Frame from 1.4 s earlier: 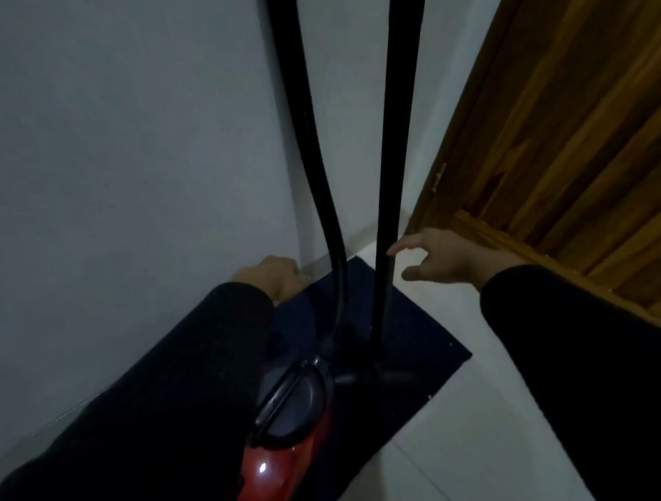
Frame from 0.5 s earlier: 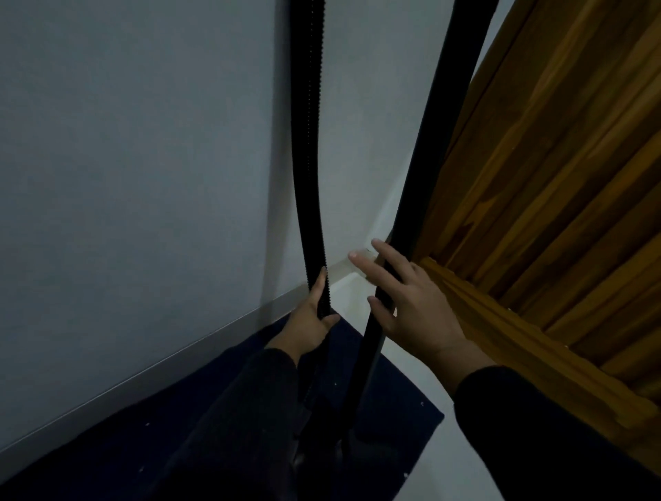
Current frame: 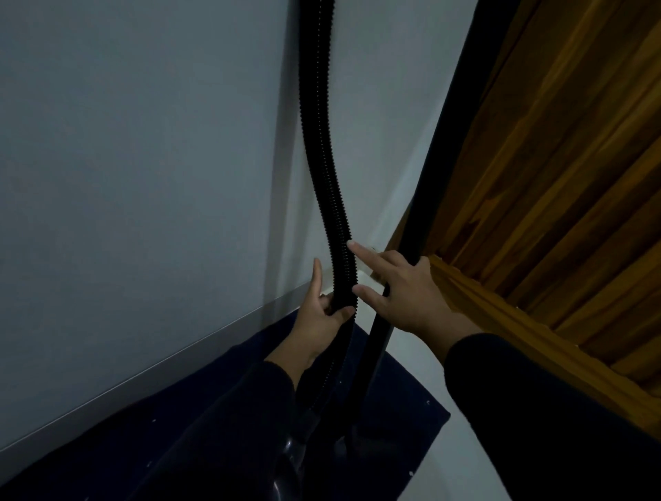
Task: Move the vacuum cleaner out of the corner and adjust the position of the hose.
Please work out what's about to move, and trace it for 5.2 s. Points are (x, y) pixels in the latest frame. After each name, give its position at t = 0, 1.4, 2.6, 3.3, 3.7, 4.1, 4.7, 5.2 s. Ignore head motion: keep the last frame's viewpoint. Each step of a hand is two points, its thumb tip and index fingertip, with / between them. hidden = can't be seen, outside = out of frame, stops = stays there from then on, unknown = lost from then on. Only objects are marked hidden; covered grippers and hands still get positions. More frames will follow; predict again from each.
red canister vacuum cleaner: (287, 477) outside hidden hidden hidden hidden hidden hidden
left hand: (353, 308)/(316, 258) outside/(265, 466) unknown
right hand: (354, 279)/(352, 233) (364, 306)/(356, 276) unknown

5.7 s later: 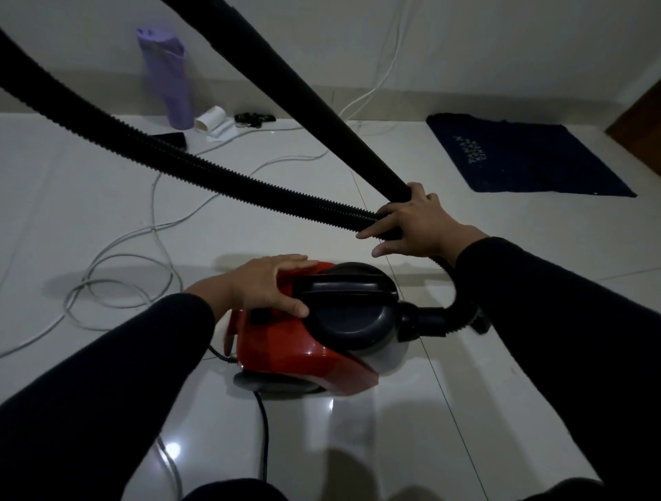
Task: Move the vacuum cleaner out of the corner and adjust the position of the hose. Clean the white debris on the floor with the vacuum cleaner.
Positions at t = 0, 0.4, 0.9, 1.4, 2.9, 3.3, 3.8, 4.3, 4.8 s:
black vacuum wand with hose: (341, 139) (332, 148) (321, 156) (357, 160) (596, 221) (609, 327) outside outside outside
left hand: (311, 318)/(318, 261) (254, 311)/(316, 267) (258, 313)/(315, 262) (319, 160)/(377, 130) (620, 156)/(510, 165) outside/(574, 283) unknown
right hand: (371, 253)/(356, 232) (377, 249)/(352, 236) (375, 253)/(349, 242) (389, 247)/(367, 231) (544, 203)/(551, 266) (547, 308)/(563, 353) (622, 305)/(612, 330) (651, 266)/(652, 307) outside

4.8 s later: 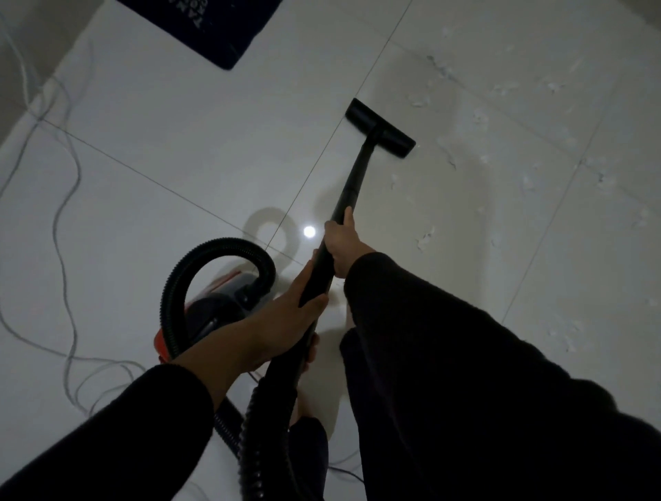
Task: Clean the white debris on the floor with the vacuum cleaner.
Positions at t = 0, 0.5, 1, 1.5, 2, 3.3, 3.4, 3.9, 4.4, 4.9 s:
black vacuum wand with hose: (333, 236) (402, 122) (436, 51) outside outside outside outside outside outside outside
left hand: (328, 295)/(322, 253) (401, 152)/(396, 126) (449, 65)/(436, 55) outside outside outside outside outside outside outside
right hand: (328, 227)/(348, 208) (384, 122)/(401, 125) (419, 55)/(433, 57) outside outside outside outside outside outside (527, 8)/(539, 20)

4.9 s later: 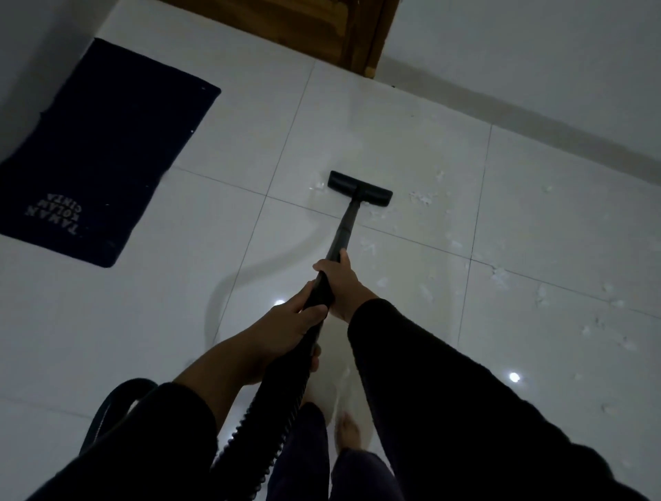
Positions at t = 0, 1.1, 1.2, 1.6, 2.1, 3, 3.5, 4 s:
black vacuum wand with hose: (330, 263) (356, 395) (348, 411) outside outside outside outside outside
left hand: (328, 304)/(331, 276) (368, 457)/(357, 412) (360, 481)/(350, 431) outside outside outside outside outside
right hand: (313, 268)/(341, 250) (335, 380)/(359, 343) (328, 396)/(353, 356) (274, 496)/(311, 437) outside outside outside outside

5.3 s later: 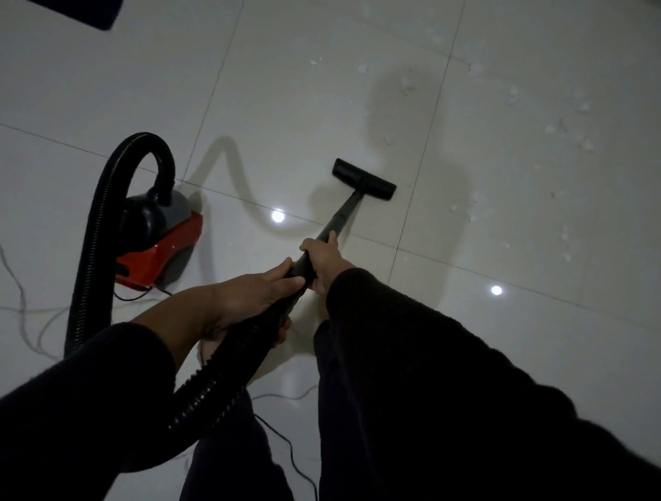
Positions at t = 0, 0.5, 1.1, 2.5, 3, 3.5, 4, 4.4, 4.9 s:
black vacuum wand with hose: (312, 258) (351, 216) (350, 128) outside outside outside outside outside outside
left hand: (304, 279)/(300, 253) (361, 223)/(354, 212) (356, 126)/(348, 117) outside outside outside outside outside outside
right hand: (299, 249)/(330, 231) (335, 209)/(359, 192) (335, 125)/(358, 115) outside outside outside outside outside outside

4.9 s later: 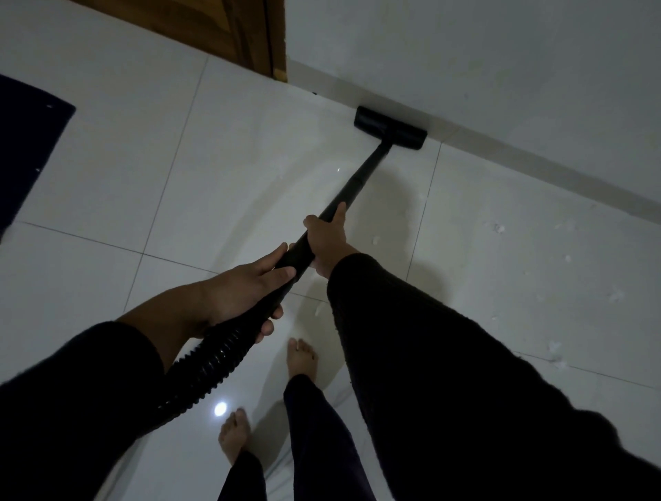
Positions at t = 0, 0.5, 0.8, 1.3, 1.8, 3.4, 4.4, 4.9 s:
black vacuum wand with hose: (317, 232) (343, 283) (354, 315) (344, 408) outside outside outside outside
left hand: (296, 266)/(293, 236) (327, 326)/(321, 291) (342, 368)/(333, 327) (331, 493)/(323, 428) outside outside outside outside
right hand: (304, 226)/(338, 205) (324, 271)/(356, 243) (341, 298)/(364, 271) (330, 385)/(365, 347) (300, 489)/(342, 436) outside outside outside

